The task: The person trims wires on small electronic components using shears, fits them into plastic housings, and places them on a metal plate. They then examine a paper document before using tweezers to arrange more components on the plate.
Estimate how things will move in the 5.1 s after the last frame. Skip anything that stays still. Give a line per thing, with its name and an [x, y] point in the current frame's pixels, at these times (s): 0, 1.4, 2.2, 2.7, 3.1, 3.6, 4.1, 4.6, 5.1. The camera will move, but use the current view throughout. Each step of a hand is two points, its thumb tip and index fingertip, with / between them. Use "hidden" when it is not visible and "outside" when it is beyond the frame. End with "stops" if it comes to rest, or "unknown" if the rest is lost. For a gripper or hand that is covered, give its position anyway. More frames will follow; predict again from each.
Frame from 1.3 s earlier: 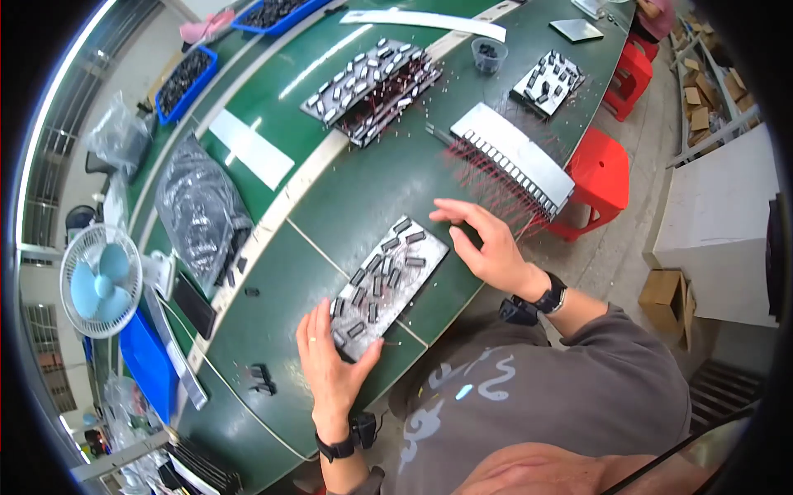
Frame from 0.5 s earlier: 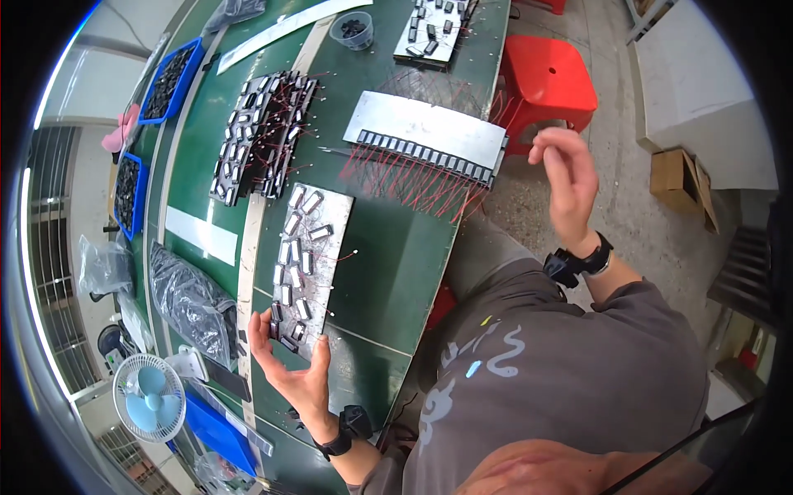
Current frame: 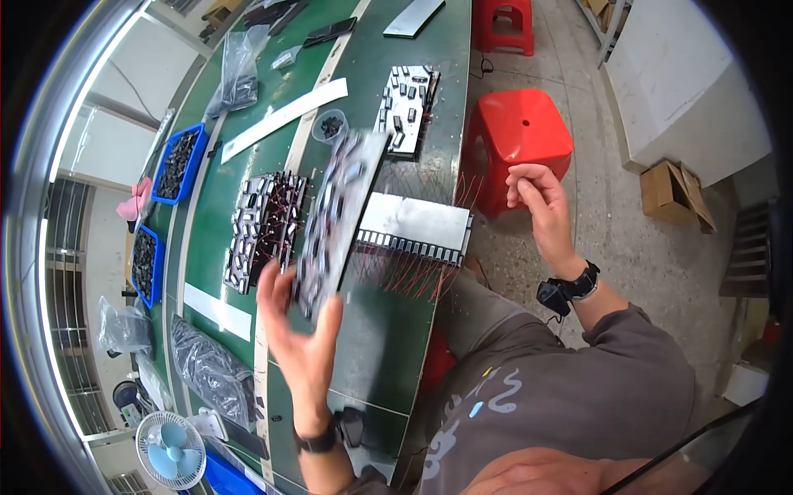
metal plate with scattered components: [338, 220] [386, 109] stops
metal plate stack with red-wired components: [414, 228] [409, 225] [406, 235] [349, 326] [333, 340] stops
black tweezers: hidden hidden [344, 308] [269, 372] [326, 367] [388, 355] [323, 17] [328, 89] hidden
long paper document in clear sleeve: [284, 116] [284, 116] [284, 116] [284, 116] [284, 116] [284, 116] [284, 116] [269, 123] [282, 107]
left hand: [338, 298]/[276, 262] [332, 208]/[326, 202] [315, 317]/[312, 299] [282, 387]/[278, 384] [329, 385]/[321, 382] [377, 387]/[368, 387] [358, 426]/[352, 423] [385, 442]/[367, 435] [382, 440]/[363, 430]
right hand: [523, 185]/[512, 176] [477, 219]/[462, 220] [489, 230]/[462, 223] [405, 295]/[393, 291] [394, 312]/[383, 265] [372, 305]/[365, 341] [300, 46]/[301, 37] [323, 100]/[320, 83] [348, 81]/[342, 67]

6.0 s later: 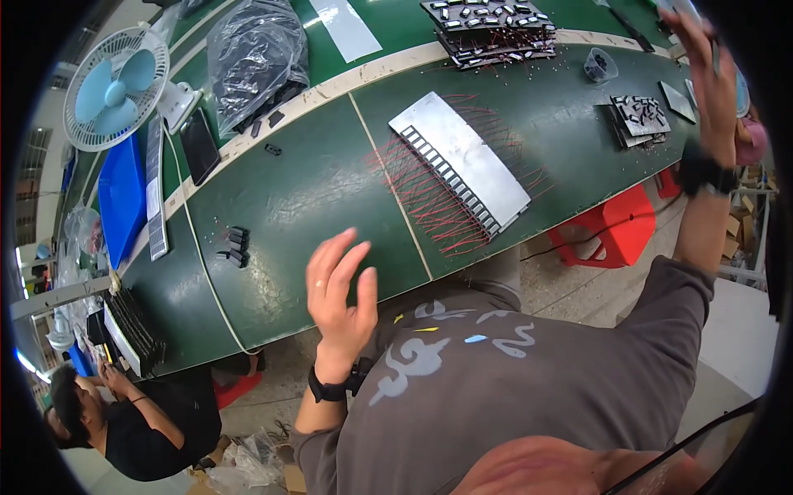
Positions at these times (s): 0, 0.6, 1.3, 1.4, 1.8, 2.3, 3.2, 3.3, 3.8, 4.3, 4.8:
black tweezers: hidden [565, 204] [545, 202] [539, 198] [544, 192] [528, 188] [531, 206] [531, 203] [529, 188] [526, 188] [510, 245]
long paper document in clear sleeve: [476, 87] [347, 249] [323, 224] [322, 220] [330, 221] [329, 221] [329, 223] [329, 222] [333, 218] [345, 206] [334, 251]
left hand: [372, 270]/[361, 243] [264, 225]/[296, 195] [230, 265]/[240, 240] [238, 259]/[243, 240] [252, 254]/[257, 239] [255, 247]/[267, 232] [267, 251]/[283, 238] stops

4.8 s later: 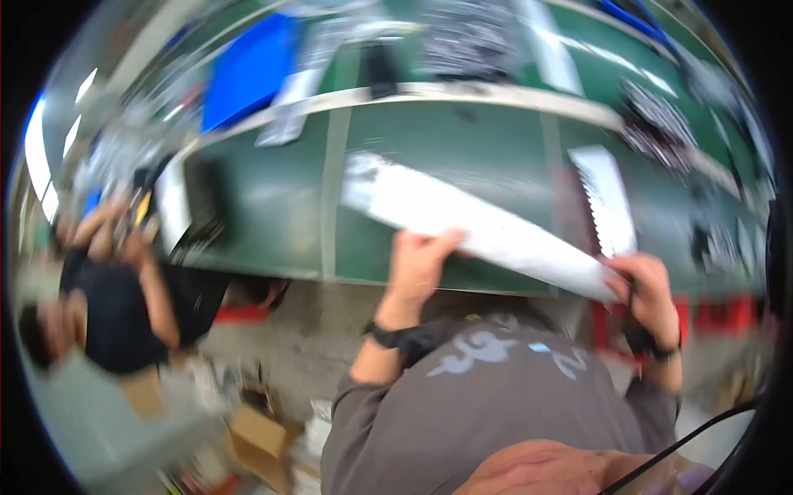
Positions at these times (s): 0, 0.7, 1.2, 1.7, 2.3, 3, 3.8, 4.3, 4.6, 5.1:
black tweezers: [632, 295] [633, 274] [606, 298] [632, 285] [630, 300] [723, 231] [752, 198] [752, 279] [680, 268] [670, 261]
long paper document in clear sleeve: [486, 231] [442, 264] [530, 216] [547, 215] [512, 239] hidden [722, 174] stops
left hand: [453, 233]/[459, 233] [443, 257]/[452, 239] [525, 238]/[542, 230] [544, 240]/[553, 223] [478, 219]/[488, 216] [461, 246]/[464, 236] [470, 246]/[473, 235] [460, 250]/[467, 241] [470, 250]/[478, 241] [471, 145]/[481, 128]
right hand: [610, 280]/[611, 265] [623, 249]/[625, 246] [584, 307]/[579, 274] [609, 275]/[608, 250] [611, 279]/[604, 259] unknown

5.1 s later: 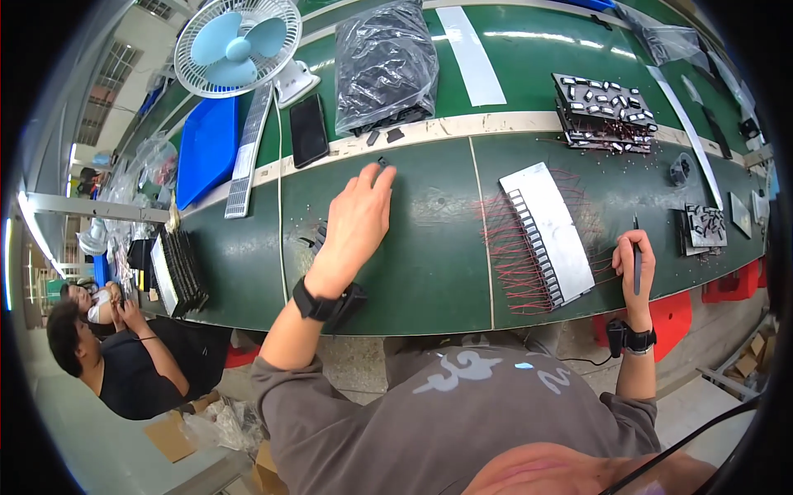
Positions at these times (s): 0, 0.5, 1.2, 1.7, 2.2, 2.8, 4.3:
black tweezers: [637, 260] [637, 257] [640, 261] [637, 255] [635, 263] [636, 259] [654, 242]
left hand: [386, 194]/[391, 176] [375, 140]/[374, 136] [394, 240]/[395, 229] [414, 293]/[419, 271] stops
right hand: [624, 238]/[620, 244] [624, 237]/[621, 243] [628, 240]/[624, 244] [624, 233]/[620, 234] [620, 244]/[617, 246] [622, 239]/[619, 241] [647, 239]/[657, 213]

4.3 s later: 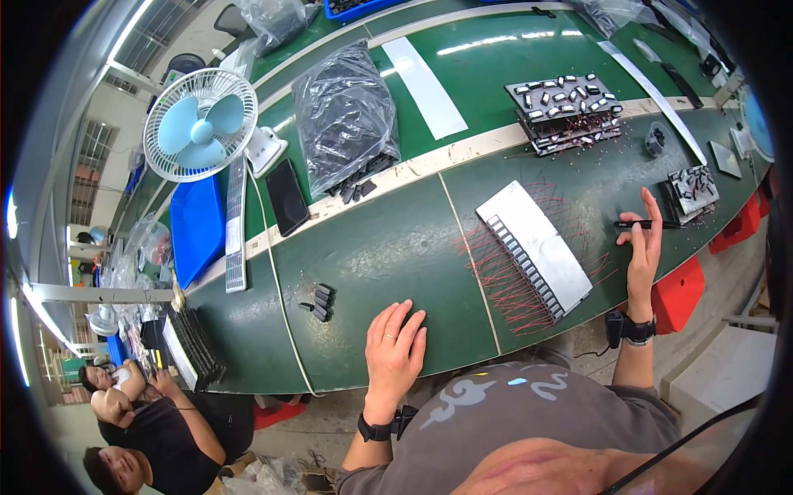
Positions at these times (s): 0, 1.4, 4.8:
black tweezers: [647, 224] [618, 201] hidden
right hand: [639, 223]/[643, 194] [613, 229]/[615, 210] unknown

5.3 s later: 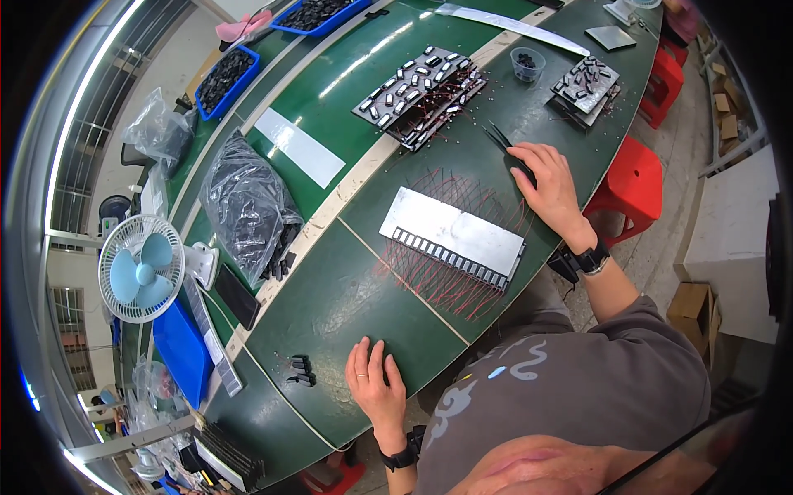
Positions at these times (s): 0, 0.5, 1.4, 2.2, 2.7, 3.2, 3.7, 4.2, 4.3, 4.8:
bunch of small black components: [300, 370] [300, 370] [300, 370] [300, 370] [300, 370] [300, 370] [298, 360] [298, 315] [299, 296] [299, 285]
right hand: [520, 172]/[515, 151] [522, 171]/[523, 158] [523, 168]/[524, 155] [523, 157]/[521, 141] [525, 154]/[523, 138] [525, 154]/[522, 137] [524, 156]/[522, 139] [520, 161]/[515, 147] [520, 164]/[515, 149] [541, 155]/[535, 151]

